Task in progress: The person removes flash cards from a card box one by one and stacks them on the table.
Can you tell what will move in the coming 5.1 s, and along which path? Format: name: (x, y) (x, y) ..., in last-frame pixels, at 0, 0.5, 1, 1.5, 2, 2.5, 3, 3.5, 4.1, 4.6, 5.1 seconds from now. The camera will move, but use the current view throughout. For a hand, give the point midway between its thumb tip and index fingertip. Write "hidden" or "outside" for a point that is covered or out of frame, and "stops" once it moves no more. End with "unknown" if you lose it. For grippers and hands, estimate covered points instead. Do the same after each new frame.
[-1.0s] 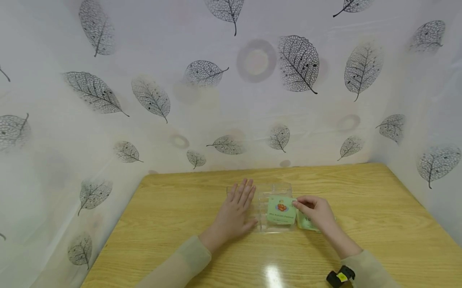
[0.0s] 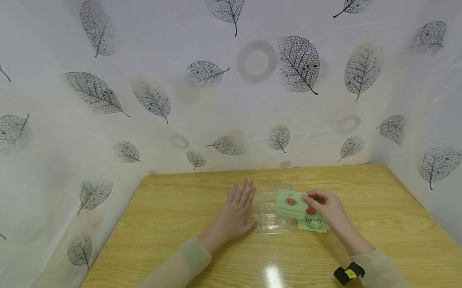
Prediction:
green flash card with colorful picture: (292, 204) (298, 203) (304, 203) (309, 203) (314, 206) (313, 209) (312, 210) (312, 211) (312, 212) (312, 212) (310, 215)
right hand: (303, 198) (308, 197) (315, 195) (322, 195) (326, 197) (324, 201) stops

